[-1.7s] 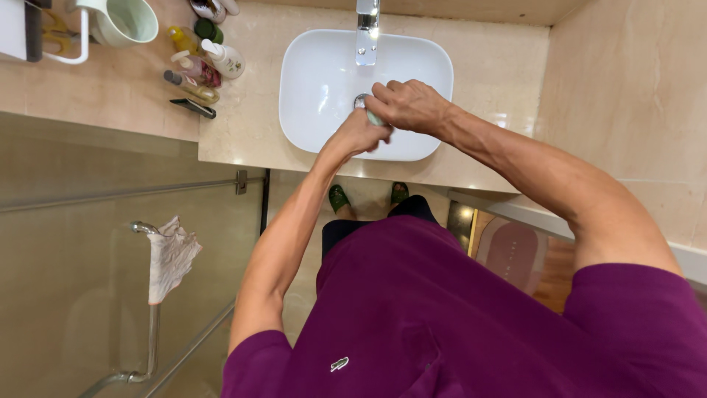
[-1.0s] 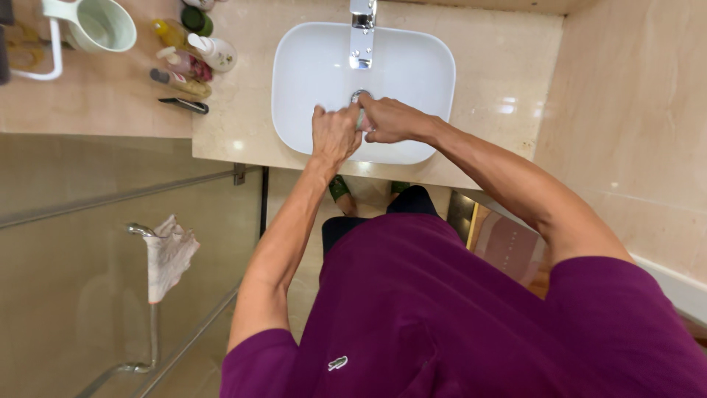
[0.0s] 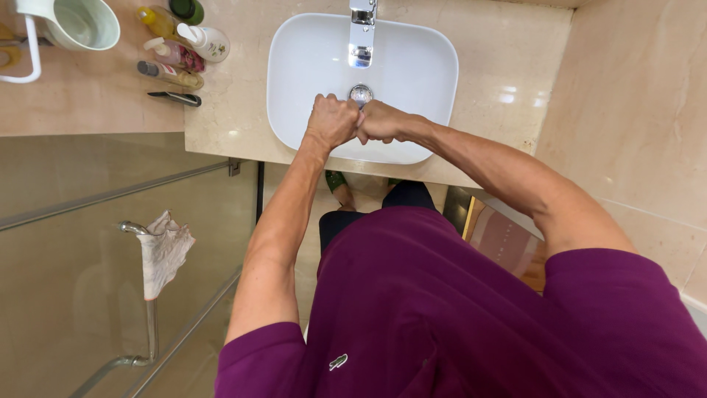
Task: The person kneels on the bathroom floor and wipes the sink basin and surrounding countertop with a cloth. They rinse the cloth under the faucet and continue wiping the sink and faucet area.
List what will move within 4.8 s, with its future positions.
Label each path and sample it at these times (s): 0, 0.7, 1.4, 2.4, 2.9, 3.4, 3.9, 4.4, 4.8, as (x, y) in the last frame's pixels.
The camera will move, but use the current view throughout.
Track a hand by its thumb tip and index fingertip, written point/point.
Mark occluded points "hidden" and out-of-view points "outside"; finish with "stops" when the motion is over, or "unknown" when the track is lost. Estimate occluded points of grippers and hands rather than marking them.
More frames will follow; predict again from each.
pink and green cleaning cloth: hidden (357, 111) (332, 102) (365, 52) (354, 15) (359, 28) (359, 6) (369, 4) outside
left hand: (361, 116)/(345, 117) (357, 115)/(357, 103) (314, 96)/(318, 96) (337, 26)/outside (313, 112)/(310, 97) (335, 87)/(335, 71) (358, 66)/(352, 32) (359, 75)/(358, 35) (355, 77)/(356, 36)
right hand: (365, 138)/(371, 138) (364, 108)/(363, 99) (342, 115)/(357, 107) (398, 26)/(419, 11) outside (363, 25)/(367, 14) (361, 15)/(357, 5) outside/(365, 3) outside

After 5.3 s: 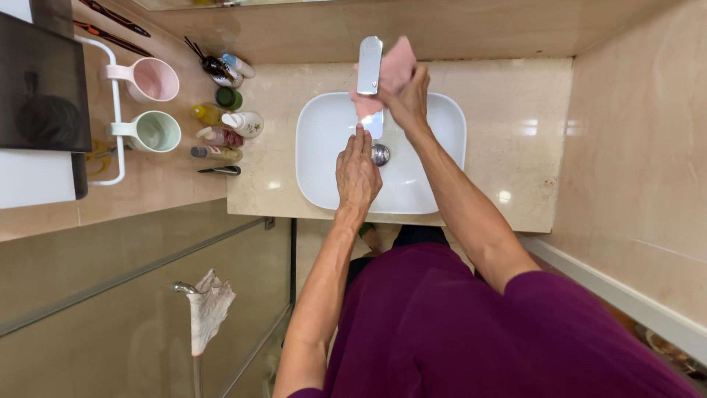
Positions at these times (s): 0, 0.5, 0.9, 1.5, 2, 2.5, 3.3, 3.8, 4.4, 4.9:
pink and green cleaning cloth: (389, 73) (364, 102) (366, 110) (360, 111) (360, 107) (376, 99) (381, 119) (391, 120) (371, 51) (370, 45)
left hand: (366, 164)/(364, 133) (363, 167)/(359, 131) (366, 170)/(358, 133) (357, 189)/(351, 166) (356, 194)/(350, 174) (361, 175)/(354, 149) (374, 139)/(350, 104) (379, 136)/(357, 108) (376, 127)/(358, 99) (375, 129)/(355, 104)
right hand: (372, 91)/(409, 71) (374, 83)/(380, 70) (370, 111)/(368, 93) (361, 121)/(354, 98) (360, 106)/(361, 93) (378, 84)/(361, 98) (382, 122)/(371, 118) (390, 106)/(385, 104) (369, 52)/(368, 70) (372, 44)/(361, 56)

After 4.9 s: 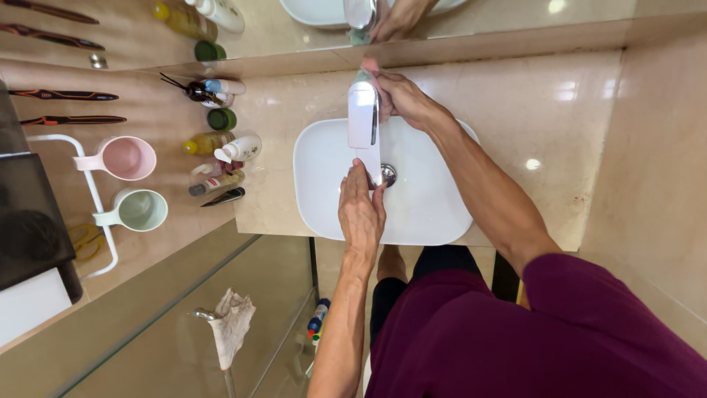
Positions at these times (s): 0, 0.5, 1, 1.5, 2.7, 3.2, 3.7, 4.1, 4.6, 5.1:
pink and green cleaning cloth: (374, 75) (375, 78) (378, 86) (379, 79) (358, 82) (349, 130) (372, 162) (342, 146) (350, 164) (401, 111)
left hand: (380, 187)/(357, 161) (381, 184)/(356, 160) (379, 190)/(354, 163) (379, 190)/(354, 163) (381, 187)/(353, 162) (369, 222)/(349, 202) (360, 244)/(347, 226) (362, 248)/(351, 232) (363, 252)/(353, 238) (363, 256)/(354, 244)
right hand: (377, 76)/(365, 86) (368, 76)/(364, 86) (388, 92)/(371, 85) (383, 78)/(384, 89) (358, 120)/(337, 101) (360, 168)/(346, 151) (378, 168)/(385, 134) (370, 128)/(354, 129) (372, 132)/(357, 135) (419, 104)/(403, 87)

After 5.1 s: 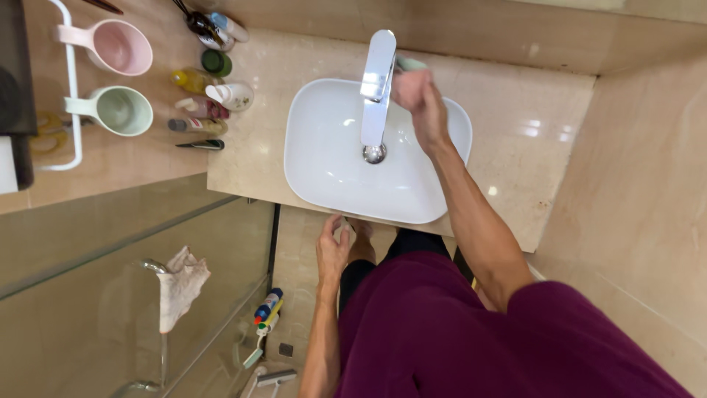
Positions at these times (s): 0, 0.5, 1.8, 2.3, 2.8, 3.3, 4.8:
pink and green cleaning cloth: (409, 83) hidden (364, 187) (338, 127) (389, 193) (381, 182) (391, 164)
left hand: (345, 226)/(338, 214) (342, 230)/(336, 219) (302, 222)/(298, 189) (296, 222)/(297, 189) (297, 219)/(297, 186) stops
right hand: (428, 78)/(414, 61) (385, 47)/(373, 56) (355, 206)/(356, 194) (320, 160)/(326, 134) (374, 209)/(375, 192) (363, 197)/(374, 181) (361, 195)/(374, 169)

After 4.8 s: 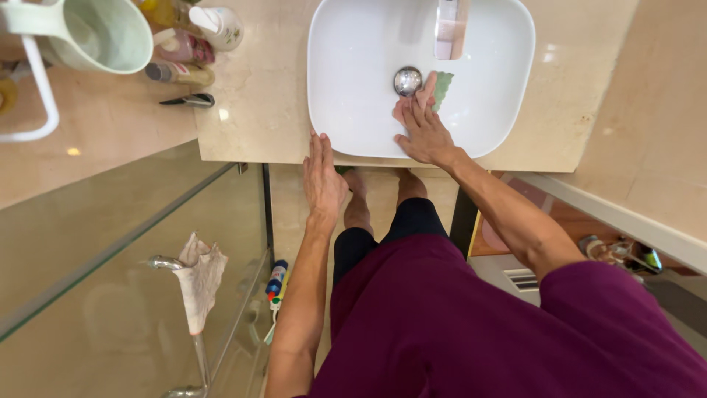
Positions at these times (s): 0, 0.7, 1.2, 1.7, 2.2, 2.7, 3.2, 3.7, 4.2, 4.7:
pink and green cleaning cloth: (426, 94) (436, 107) (413, 26) (494, 18) outside (356, 48) (360, 38) (363, 108) (356, 35) (353, 94)
right hand: (397, 136)/(407, 103) (438, 127)/(424, 105) (431, 59)/(425, 31) (467, 59)/(481, 20) (323, 45)/(331, 2) (340, 91)/(337, 58) (349, 84)/(344, 52) (398, 95)/(399, 66) (340, 60)/(353, 23) (352, 118)/(347, 89)

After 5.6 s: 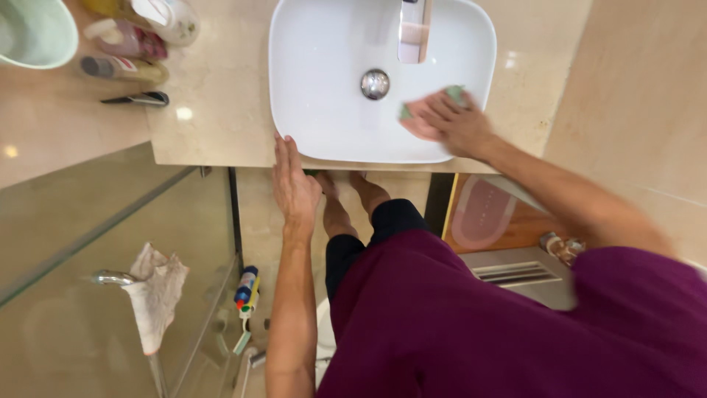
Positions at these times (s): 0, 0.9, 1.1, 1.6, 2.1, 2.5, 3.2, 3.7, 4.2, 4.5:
pink and green cleaning cloth: (431, 113) (306, 127) (358, 144) (281, 67) (269, 87) (262, 36) outside (478, 41) (475, 66) (456, 135)
left hand: (300, 174)/(286, 136) (289, 173)/(285, 134) (272, 190)/(272, 154) (234, 200)/(237, 169) (236, 201)/(242, 170) (237, 199)/(242, 170) (258, 207)/(261, 183) (338, 151)/(278, 109) stops
right hand: (435, 131)/(418, 109) (322, 161)/(304, 132) (375, 162)/(365, 144) (269, 90)/(285, 67) (279, 132)/(274, 84) (260, 26)/(253, 4) (485, 11)/(486, 2) (490, 46)/(478, 29) (481, 49)/(450, 52) (455, 125)/(434, 120)

